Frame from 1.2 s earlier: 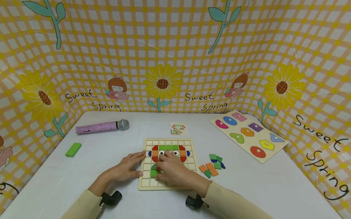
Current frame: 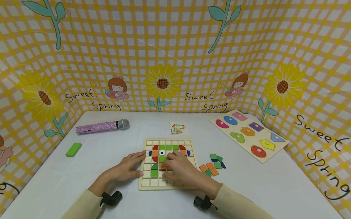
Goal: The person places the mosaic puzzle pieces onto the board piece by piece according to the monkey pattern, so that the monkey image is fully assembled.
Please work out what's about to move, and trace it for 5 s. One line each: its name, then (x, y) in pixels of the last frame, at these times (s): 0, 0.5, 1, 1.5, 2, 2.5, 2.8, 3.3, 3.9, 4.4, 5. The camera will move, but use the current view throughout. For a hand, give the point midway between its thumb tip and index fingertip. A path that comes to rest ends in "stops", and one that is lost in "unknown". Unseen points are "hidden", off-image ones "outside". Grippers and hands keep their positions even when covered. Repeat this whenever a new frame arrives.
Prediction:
green square tile: (218, 165) (218, 165) (218, 165) (217, 165) (218, 165) (210, 164) (194, 166) (170, 172) (163, 173) stops
right hand: (172, 170) (196, 167) (217, 164) (227, 165) (228, 165) (220, 164) (204, 166) (182, 171) (175, 172) (174, 172) (200, 166)

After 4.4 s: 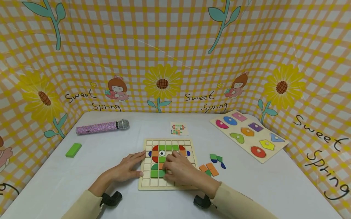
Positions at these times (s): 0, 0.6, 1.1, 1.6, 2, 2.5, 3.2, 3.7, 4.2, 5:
orange square tile: (214, 172) (214, 172) (214, 172) (214, 172) (214, 174) (203, 172) (176, 173) (170, 173) stops
right hand: (174, 172) (200, 167) (223, 170) (223, 172) (224, 173) (213, 172) (188, 172) (182, 173) (182, 172) (208, 160)

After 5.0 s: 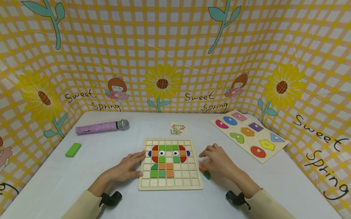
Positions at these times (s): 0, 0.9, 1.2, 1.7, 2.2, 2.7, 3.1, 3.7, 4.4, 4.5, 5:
orange square tile: (209, 165) (209, 165) (209, 165) (209, 165) (202, 165) (180, 174) (159, 181) (153, 182) stops
right hand: (208, 160) (227, 156) (224, 158) (219, 164) (212, 165) (191, 172) (171, 178) (166, 181) (187, 171) (192, 169) (214, 169)

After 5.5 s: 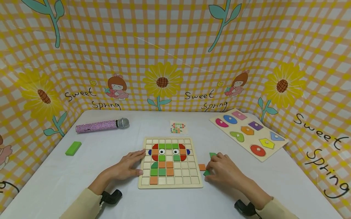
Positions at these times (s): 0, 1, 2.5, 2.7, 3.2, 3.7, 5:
green quarter-circle tile: (207, 173) (208, 168) (177, 172) stops
green square tile: (219, 157) (219, 157) (219, 157) (219, 157) hidden hidden (211, 155)
right hand: (215, 173) (214, 168) (185, 171) (187, 171) (205, 158) (216, 155) (221, 155)

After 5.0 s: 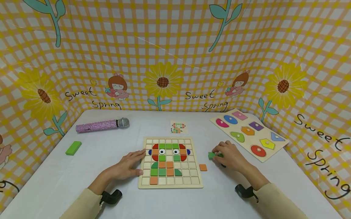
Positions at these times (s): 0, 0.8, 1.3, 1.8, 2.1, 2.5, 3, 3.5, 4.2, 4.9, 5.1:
green square tile: (212, 156) (177, 173) (164, 179) stops
orange square tile: (203, 167) (203, 167) (203, 167) (203, 167) (203, 167) (203, 167) (203, 167) (203, 168) (203, 167) (178, 177) (173, 180)
right hand: (221, 155) (187, 172) (176, 178) (173, 180) (173, 180) (185, 176) (206, 171) (212, 168) (214, 166) (190, 176) (185, 177)

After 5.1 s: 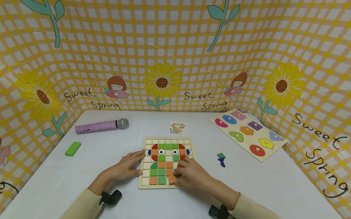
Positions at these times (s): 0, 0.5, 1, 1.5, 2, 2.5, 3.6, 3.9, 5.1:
green quarter-circle tile: (221, 155) (221, 155) (221, 155) (221, 155) (221, 155) (221, 155) (202, 158) (185, 165) (146, 180)
right hand: (184, 177) (182, 178) (183, 177) (203, 166) (227, 155) (231, 154) (213, 158) (196, 164) (158, 179)

